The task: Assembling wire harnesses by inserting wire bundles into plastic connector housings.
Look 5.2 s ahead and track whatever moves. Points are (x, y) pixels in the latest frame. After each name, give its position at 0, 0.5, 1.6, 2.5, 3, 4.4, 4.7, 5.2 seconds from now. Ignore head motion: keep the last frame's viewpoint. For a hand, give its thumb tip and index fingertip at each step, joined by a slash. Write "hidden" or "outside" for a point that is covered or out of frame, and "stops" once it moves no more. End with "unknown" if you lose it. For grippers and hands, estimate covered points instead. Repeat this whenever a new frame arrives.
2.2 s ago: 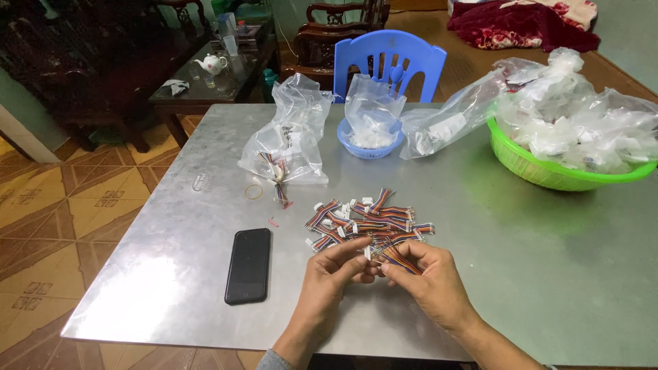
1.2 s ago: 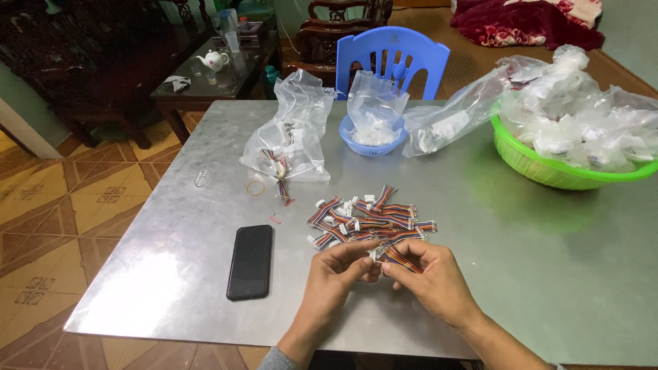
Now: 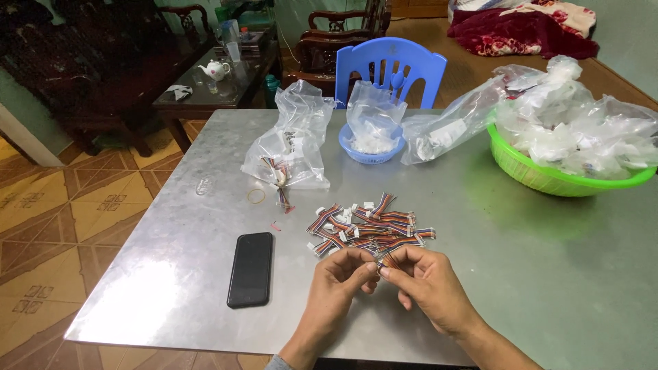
left hand: (376, 264)/(375, 268) (374, 272)/(379, 259) (376, 271)/(382, 261) (377, 270)/(381, 255) (376, 267)/(381, 255) (377, 271)/(382, 261) (377, 271)/(381, 257) (377, 269)/(381, 255)
right hand: (382, 270)/(383, 274) (388, 267)/(389, 269) (383, 272)/(385, 273) (392, 270)/(390, 270) (390, 269)/(394, 274) (390, 269)/(390, 270) (394, 271)/(400, 273) (389, 270)/(404, 279)

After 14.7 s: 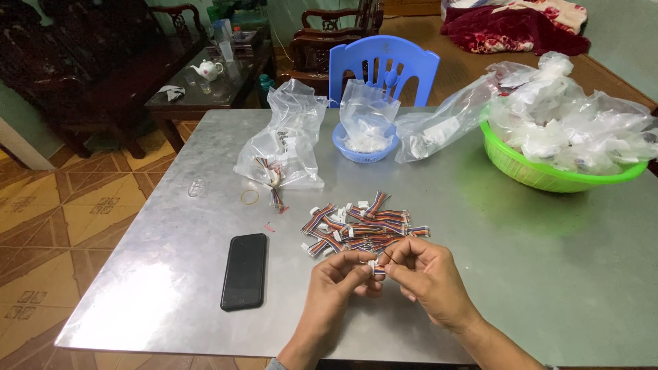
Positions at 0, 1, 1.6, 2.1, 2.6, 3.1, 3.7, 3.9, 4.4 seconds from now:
multicolored wire bundle: (382, 270) (380, 270) (382, 272) (385, 271) (392, 271) (392, 269) (388, 268) (383, 269) (405, 254)
white plastic connector housing: (372, 267) (371, 267) (373, 268) (373, 268) (373, 268) (372, 267) (371, 265) (370, 267) (384, 252)
left hand: (371, 266)/(376, 259) (371, 267)/(378, 262) (372, 265)/(374, 264) (370, 265)/(377, 261) (370, 266)/(378, 260) (368, 261)/(375, 258) (366, 262)/(371, 258) (364, 263)/(370, 259) (272, 286)/(254, 252)
right hand: (386, 267)/(396, 274) (379, 267)/(384, 271) (381, 267)/(387, 275) (385, 268)/(393, 276) (384, 269)/(392, 277) (377, 263)/(386, 270) (375, 263)/(378, 268) (374, 263)/(378, 270) (391, 252)/(394, 256)

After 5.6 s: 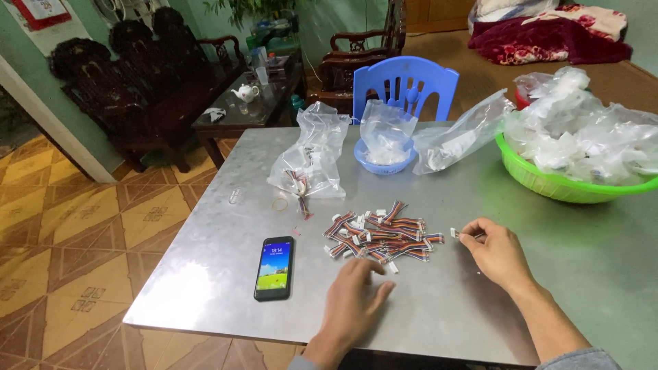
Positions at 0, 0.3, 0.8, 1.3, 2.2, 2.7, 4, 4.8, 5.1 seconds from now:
multicolored wire bundle: (472, 236) (483, 234) (490, 247) stops
left hand: (391, 285)/(384, 276) (399, 280)/(389, 281) (399, 284)/(393, 285) (400, 283)/(394, 285) (397, 275)/(394, 279) (397, 272)/(392, 270) (395, 270)/(398, 274) (409, 280)/(404, 284) (401, 267)/(392, 274)
right hand: (464, 237)/(464, 242) (474, 235)/(476, 235) (415, 261)/(411, 251) (417, 261)/(411, 253) (420, 244)/(416, 236) (394, 264)/(398, 270) (391, 260)/(394, 269) (407, 245)/(423, 257) (395, 263)/(404, 271)

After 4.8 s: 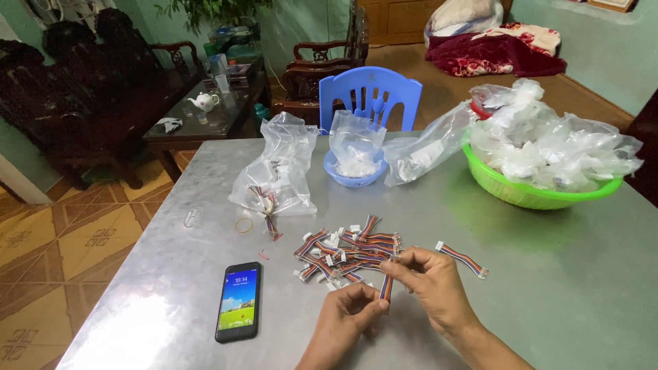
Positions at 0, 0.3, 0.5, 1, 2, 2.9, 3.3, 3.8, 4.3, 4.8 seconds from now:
multicolored wire bundle: (388, 284) (375, 270) (374, 269) (386, 274) (389, 270) (388, 274) (389, 276) (389, 276) (387, 278) (380, 277)
white plastic connector housing: hidden hidden hidden hidden (367, 284) (356, 273) (362, 275) (363, 277) (363, 279) (362, 282)
left hand: (386, 303)/(382, 307) (378, 289)/(368, 297) (372, 287)/(370, 293) (378, 291)/(380, 300) (367, 289)/(361, 297) (356, 276)/(356, 267) (359, 280)/(364, 264) (361, 282)/(366, 264) (364, 284)/(367, 269) (365, 283)/(364, 276)
right hand: (383, 265)/(400, 277) (371, 285)/(381, 294) (374, 280)/(382, 292) (375, 275)/(378, 280) (377, 279)/(378, 282) (379, 284)/(383, 289) (379, 285)/(384, 290) (379, 285)/(386, 291) (376, 287)/(384, 294) (373, 284)/(376, 290)

